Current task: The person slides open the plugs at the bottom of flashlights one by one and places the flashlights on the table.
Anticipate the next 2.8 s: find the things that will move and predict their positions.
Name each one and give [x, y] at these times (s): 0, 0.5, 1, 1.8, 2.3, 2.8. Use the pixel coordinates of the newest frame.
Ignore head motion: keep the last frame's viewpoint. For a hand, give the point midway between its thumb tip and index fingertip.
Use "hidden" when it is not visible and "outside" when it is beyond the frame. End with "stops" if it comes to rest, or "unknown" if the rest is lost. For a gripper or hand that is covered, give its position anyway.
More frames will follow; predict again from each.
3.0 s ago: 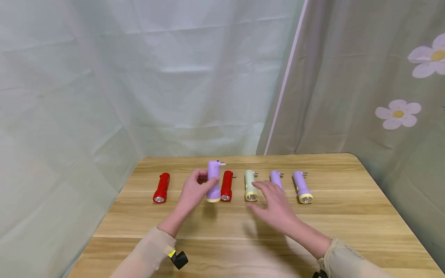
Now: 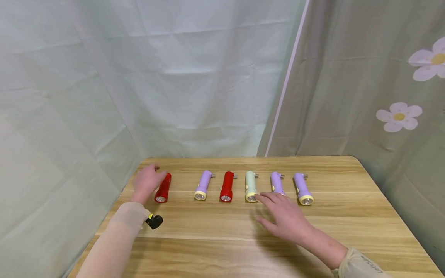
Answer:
red flashlight: [163, 188] [163, 188] [164, 188] [163, 181] [170, 176] [190, 176]
left hand: [155, 170] [155, 186] [157, 186] [156, 179] [163, 171] [185, 171]
right hand: [249, 208] [241, 214] [241, 218] [243, 217] [247, 215] [251, 208]

